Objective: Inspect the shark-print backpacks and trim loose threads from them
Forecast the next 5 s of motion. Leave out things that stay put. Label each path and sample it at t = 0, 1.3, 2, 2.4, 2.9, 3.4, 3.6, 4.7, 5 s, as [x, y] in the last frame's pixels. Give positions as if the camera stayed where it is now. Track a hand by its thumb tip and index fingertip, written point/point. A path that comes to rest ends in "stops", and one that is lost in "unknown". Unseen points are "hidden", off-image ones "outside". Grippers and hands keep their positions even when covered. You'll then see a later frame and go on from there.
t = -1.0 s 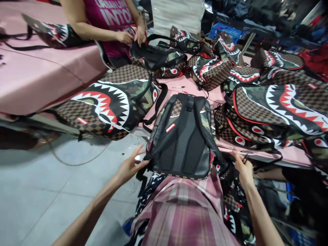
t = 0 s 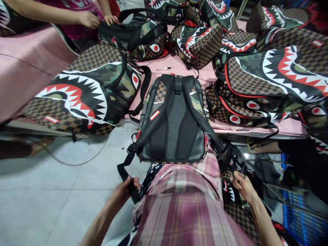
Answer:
shark-print backpack with black padded back: [175, 120] [175, 120] [175, 120] [176, 120] [175, 121] [173, 119] [175, 118] [181, 119] [183, 120]
small black thread snips: [240, 175] [245, 163] [217, 141] [217, 141] [216, 141] [218, 135] [194, 135] [193, 139] [238, 149]
left hand: [136, 176]/[138, 181] [121, 157]/[119, 161] [135, 135]/[137, 138] [126, 135]/[115, 128] [137, 134]/[135, 140] [132, 127]/[133, 134] [153, 134]/[153, 139] [159, 137]/[158, 135] [151, 140]/[154, 141]
right hand: [235, 174]/[236, 179] [240, 158]/[234, 161] [212, 138]/[215, 143] [211, 139]/[215, 144] [209, 139]/[212, 143] [221, 129]/[222, 136] [196, 135]/[196, 128] [196, 137]/[195, 129] [230, 143]/[232, 136]

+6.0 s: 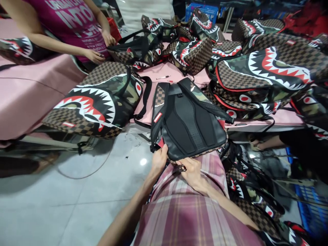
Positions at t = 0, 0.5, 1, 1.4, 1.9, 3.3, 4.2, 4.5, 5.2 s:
small black thread snips: [181, 168] [235, 145] [205, 158] [196, 158] [195, 158] [231, 140] [229, 142] [228, 141] [235, 137]
left hand: [166, 145]/[168, 155] [163, 147]/[162, 156] [186, 157]/[189, 155] [186, 158]/[188, 156] [187, 156]/[188, 157] [212, 145]/[212, 136] [166, 125]/[164, 124] [175, 136]/[170, 133] [164, 127]/[167, 127]
right hand: [180, 161]/[176, 164] [227, 144]/[226, 144] [207, 159]/[206, 155] [199, 160]/[197, 157] [199, 160]/[197, 158] [225, 139]/[226, 142] [224, 140]/[226, 142] [222, 140]/[225, 143] [226, 135]/[228, 138]

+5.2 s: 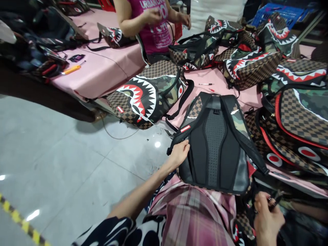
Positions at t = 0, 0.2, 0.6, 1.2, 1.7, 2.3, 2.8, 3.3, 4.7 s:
shark-print backpack with black padded back: [215, 143] [213, 141] [211, 139] [208, 140] [211, 141] [213, 142] [213, 148] [212, 152] [213, 149]
small black thread snips: [273, 202] [264, 186] [198, 138] [195, 132] [229, 116] [235, 119] [232, 136] [228, 154] [219, 118]
left hand: [190, 146]/[193, 146] [184, 140]/[189, 134] [179, 136]/[187, 138] [174, 120]/[179, 114] [211, 105]/[213, 105] [218, 111]/[212, 115] [220, 113]/[215, 114] [209, 141]/[209, 143] [210, 135]/[210, 137]
right hand: [259, 192]/[260, 195] [251, 181]/[252, 180] [201, 140]/[202, 139] [195, 134]/[196, 136] [221, 113]/[219, 117] [238, 120]/[231, 119] [236, 133]/[230, 135] [237, 155]/[225, 145] [222, 120]/[219, 125]

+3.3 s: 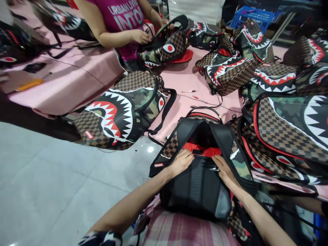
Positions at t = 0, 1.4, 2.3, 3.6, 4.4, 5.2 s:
small black thread snips: [214, 169] [202, 133] [202, 138] [204, 140] [205, 139] [201, 144]
left hand: [193, 160]/[193, 160] [193, 152]/[195, 154] [195, 144]/[196, 146] [196, 144]/[199, 144] [197, 143]/[198, 145] [193, 139]/[196, 139]
right hand: [223, 169]/[211, 159] [204, 135]/[203, 139] [206, 138]/[205, 139] [206, 140]/[206, 140] [208, 139]/[207, 140] [205, 144]/[205, 145]

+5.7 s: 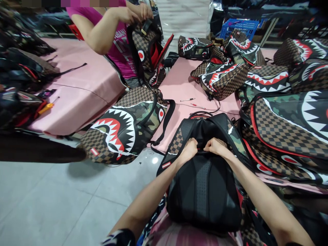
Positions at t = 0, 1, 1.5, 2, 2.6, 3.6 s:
small black thread snips: [202, 150] [204, 148] [205, 153] [204, 151] [204, 151] [217, 146]
left hand: [195, 145]/[198, 145] [198, 143]/[199, 148] [200, 169]/[199, 167] [199, 166]/[199, 166] [199, 165]/[199, 165] [207, 140]/[207, 142]
right hand: [206, 149]/[206, 150] [208, 146]/[207, 147] [208, 153]/[208, 153] [207, 151]/[207, 151] [206, 151]/[206, 151] [217, 146]/[217, 146]

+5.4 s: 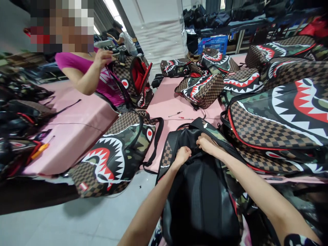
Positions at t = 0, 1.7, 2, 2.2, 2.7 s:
shark-print backpack with black padded back: [197, 183] [193, 182] [191, 181] [191, 182] [194, 188]
small black thread snips: hidden [195, 146] [191, 146] [197, 142] [270, 203]
left hand: [190, 151]/[191, 152] [190, 170]/[193, 170] [190, 170]/[192, 170] [189, 168]/[192, 169] [157, 199]/[162, 189]

